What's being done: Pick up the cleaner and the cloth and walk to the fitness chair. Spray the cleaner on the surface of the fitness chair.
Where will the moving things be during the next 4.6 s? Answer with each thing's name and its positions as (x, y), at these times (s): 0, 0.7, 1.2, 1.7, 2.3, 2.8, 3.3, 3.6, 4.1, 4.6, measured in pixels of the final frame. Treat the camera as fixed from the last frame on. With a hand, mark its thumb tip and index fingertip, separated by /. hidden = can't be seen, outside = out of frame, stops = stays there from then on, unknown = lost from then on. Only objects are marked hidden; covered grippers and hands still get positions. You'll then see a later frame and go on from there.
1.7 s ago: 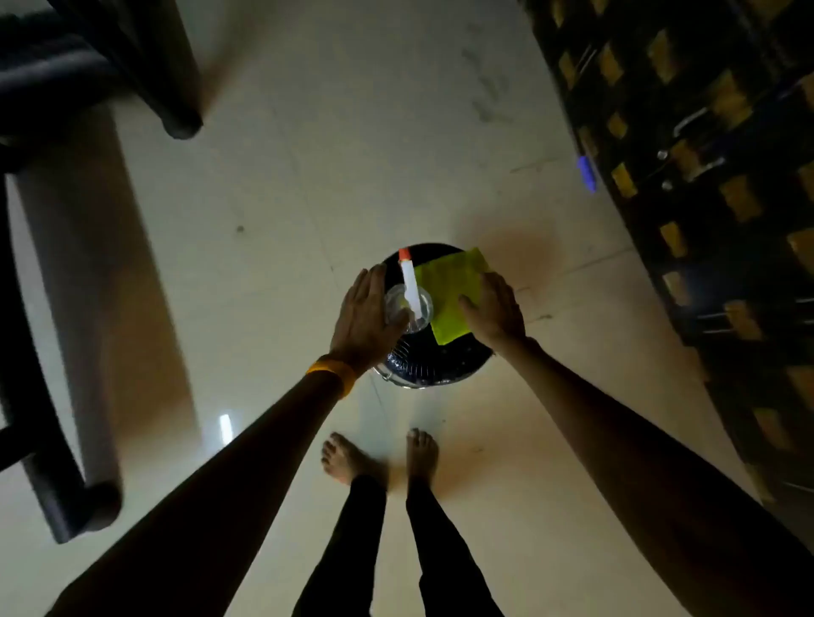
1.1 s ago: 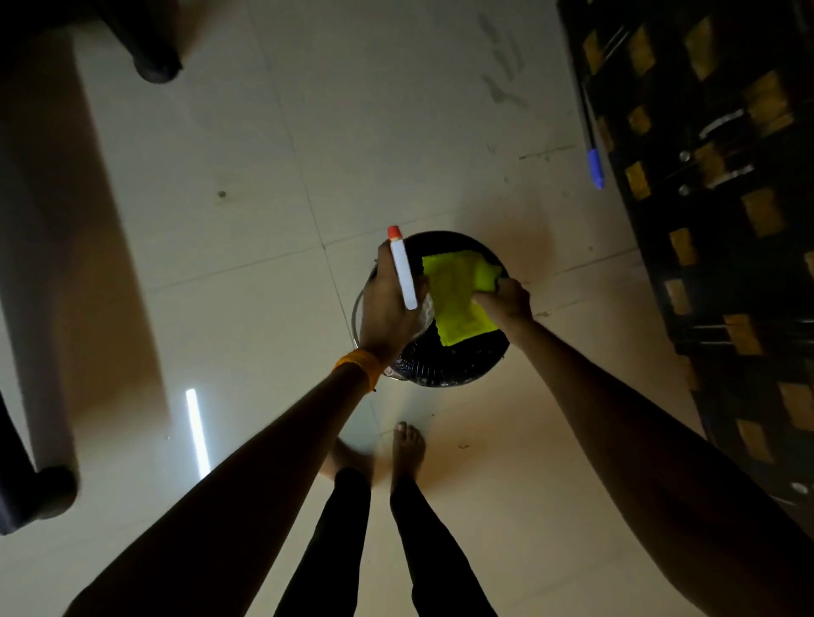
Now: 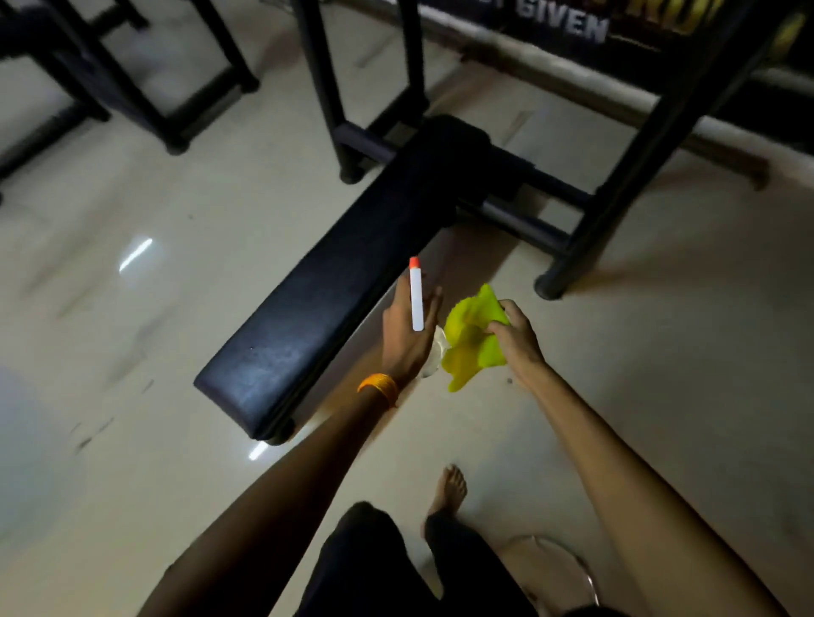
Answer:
clear spray bottle with white and red trigger: (424, 331) (349, 225) (345, 241) (349, 265) (317, 342) (320, 363) (337, 346) (342, 341) (360, 314) (359, 298)
lime green cloth: (472, 336) (395, 218) (365, 237) (370, 236) (374, 230) stops
left hand: (439, 287)/(427, 276) (341, 197)/(339, 204) (332, 226)/(328, 223) (332, 251)/(328, 250) (288, 331)/(294, 335) (284, 354)/(299, 359) (311, 329)/(323, 336) (319, 324)/(328, 331) (345, 290)/(351, 299) (342, 280)/(349, 288)
right hand: (485, 330)/(484, 315) (394, 215)/(394, 197) (384, 226)/(372, 213) (382, 225)/(371, 208) (312, 328)/(290, 311) (314, 327)/(292, 310) (314, 324)/(294, 301) (329, 306)/(310, 279) (342, 285)/(328, 259) (351, 263)/(336, 252)

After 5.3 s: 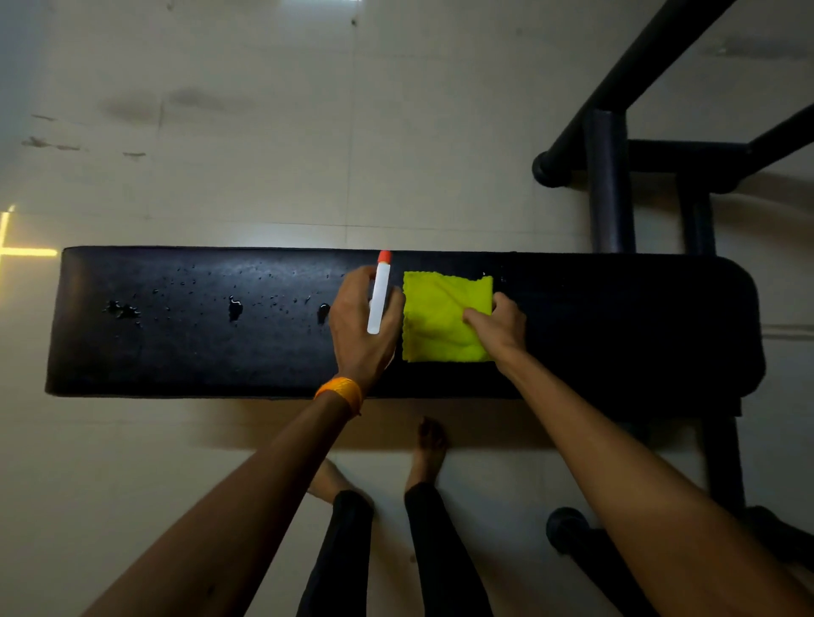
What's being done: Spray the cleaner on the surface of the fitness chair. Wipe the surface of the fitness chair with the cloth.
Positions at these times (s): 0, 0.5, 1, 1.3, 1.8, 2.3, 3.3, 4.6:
clear spray bottle with white and red trigger: (378, 321) (446, 308) (459, 305) stops
lime green cloth: (446, 317) (510, 325) (460, 369) (354, 375) (253, 340) (236, 317) (212, 320) (183, 311)
left hand: (392, 287)/(387, 284) (477, 290)/(458, 251) (435, 349)/(428, 358) (344, 356)/(340, 374) (225, 330)/(222, 322) (155, 299)/(137, 271) (126, 342)/(89, 302) (129, 325)/(97, 281)
right hand: (465, 315)/(480, 318) (518, 319)/(540, 290) (448, 371)/(451, 338) (355, 400)/(354, 350) (265, 352)/(256, 321) (249, 415)/(251, 398) (168, 302)/(189, 271) (146, 305)/(153, 271)

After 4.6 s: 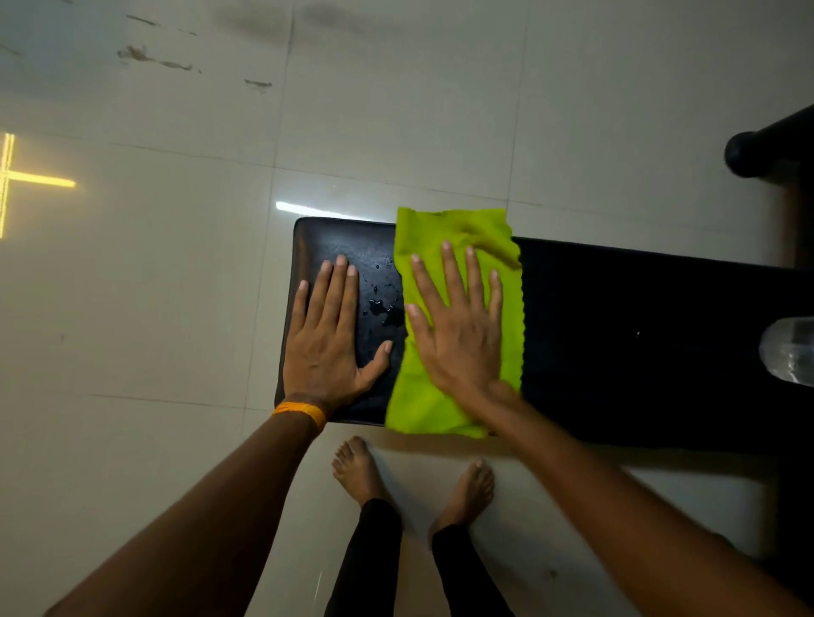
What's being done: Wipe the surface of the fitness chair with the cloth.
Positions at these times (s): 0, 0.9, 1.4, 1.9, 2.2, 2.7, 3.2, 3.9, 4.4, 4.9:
lime green cloth: (457, 321) (500, 333) (493, 317) (456, 343) (453, 335) (373, 323) (351, 341) (395, 343) (411, 324) (479, 342)
left hand: (385, 332)/(344, 268) (384, 332)/(344, 267) (385, 331)/(344, 267) (384, 328)/(346, 267) (508, 326)/(480, 271) (419, 296)/(388, 240) (397, 344)/(363, 286) (442, 325)/(430, 268) (453, 280)/(429, 228) (531, 335)/(528, 280)
right hand: (413, 308)/(419, 262) (457, 322)/(472, 272) (456, 285)/(482, 246) (536, 299)/(551, 258) (534, 303)/(550, 262) (524, 303)/(549, 262) (524, 303)/(550, 261) (491, 331)/(528, 285) (500, 335)/(527, 287) (551, 353)/(577, 310)

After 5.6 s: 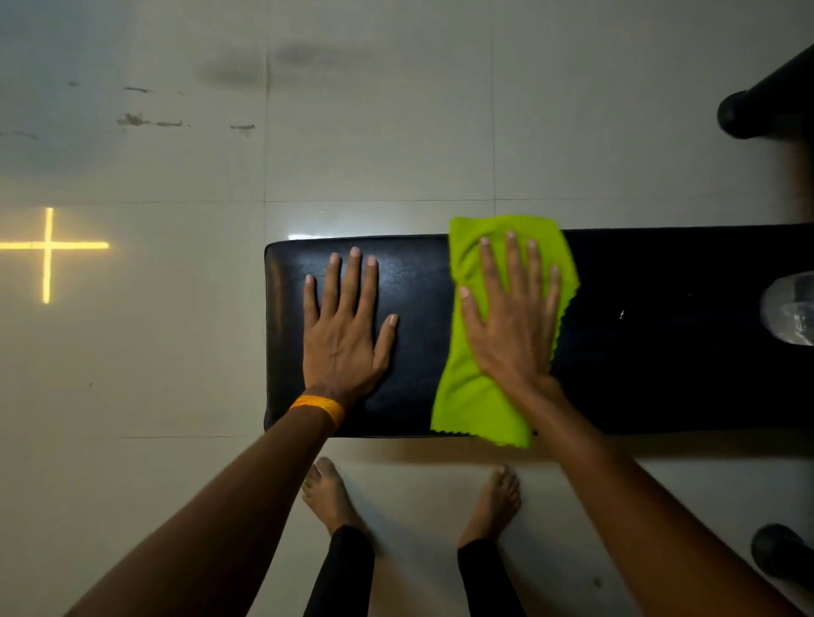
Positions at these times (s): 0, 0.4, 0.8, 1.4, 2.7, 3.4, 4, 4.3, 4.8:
lime green cloth: (502, 331) (560, 338) (623, 337) (644, 320) (710, 337) (646, 337) (659, 349) (601, 354) (559, 348)
left hand: (390, 314)/(365, 262) (390, 314)/(364, 262) (448, 315)/(424, 258) (537, 308)/(528, 251) (534, 306)/(526, 249) (534, 306)/(527, 248) (538, 307)/(532, 250) (532, 314)/(523, 260) (433, 351)/(414, 294)
right hand: (468, 291)/(492, 246) (530, 303)/(550, 258) (608, 301)/(633, 261) (622, 293)/(650, 249) (679, 319)/(680, 271) (614, 296)/(640, 261) (618, 325)/(634, 273) (562, 341)/(580, 293) (518, 333)/(524, 281)

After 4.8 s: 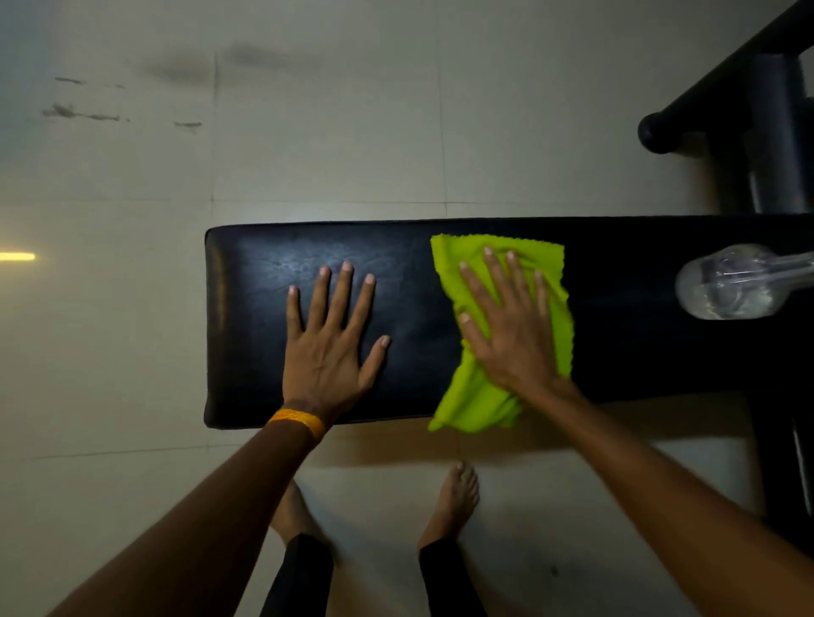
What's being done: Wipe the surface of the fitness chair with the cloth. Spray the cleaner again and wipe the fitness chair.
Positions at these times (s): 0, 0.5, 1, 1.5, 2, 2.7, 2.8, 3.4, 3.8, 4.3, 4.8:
clear spray bottle with white and red trigger: (766, 276) (766, 276) (766, 276) (766, 276) (766, 276) (766, 276) (766, 276) (766, 276) (766, 276) (766, 276) (751, 265)
lime green cloth: (504, 328) (497, 298) (464, 315) (379, 319) (449, 338) (575, 296) (552, 307) (588, 308) (586, 321) (589, 322) (601, 314)
left hand: (383, 334)/(363, 277) (383, 333)/(363, 276) (316, 320)/(295, 267) (285, 316)/(276, 267) (348, 314)/(338, 265) (439, 289)/(420, 235) (439, 289)/(419, 234) (439, 289)/(418, 233) (439, 291)/(418, 236) (614, 328)/(599, 278) (647, 331)/(607, 284)
right hand: (465, 314)/(469, 265) (459, 261)/(472, 218) (425, 291)/(457, 255) (329, 307)/(349, 261) (425, 338)/(433, 287) (569, 271)/(591, 230) (530, 297)/(548, 256) (588, 300)/(596, 254) (567, 324)/(584, 276) (612, 331)/(605, 292) (791, 262)/outside

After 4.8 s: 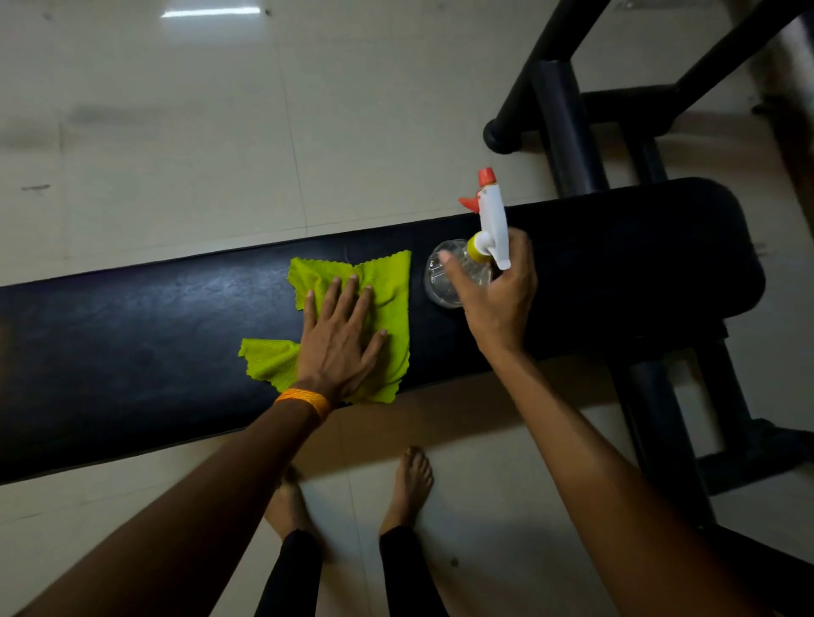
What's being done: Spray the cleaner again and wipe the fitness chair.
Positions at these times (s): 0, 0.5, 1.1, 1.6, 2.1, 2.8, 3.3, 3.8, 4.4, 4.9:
clear spray bottle with white and red trigger: (472, 256) (493, 290) (485, 402) (569, 390) (642, 359) (636, 351) (521, 330) (185, 314) (114, 313) (119, 317)
left hand: (384, 328)/(366, 290) (393, 322)/(373, 290) (413, 325)/(395, 280) (515, 304)/(502, 257) (555, 291)/(535, 245) (554, 292)/(536, 245) (422, 313)/(399, 270) (146, 343)/(108, 304) (127, 394)/(84, 354) (234, 400)/(225, 404)
right hand: (443, 255)/(481, 246) (501, 245)/(497, 239) (473, 351)/(485, 369) (571, 335)/(579, 352) (661, 306)/(653, 316) (643, 312)/(642, 309) (520, 285)/(520, 277) (148, 278)/(145, 261) (92, 340)/(99, 253) (331, 311)/(337, 261)

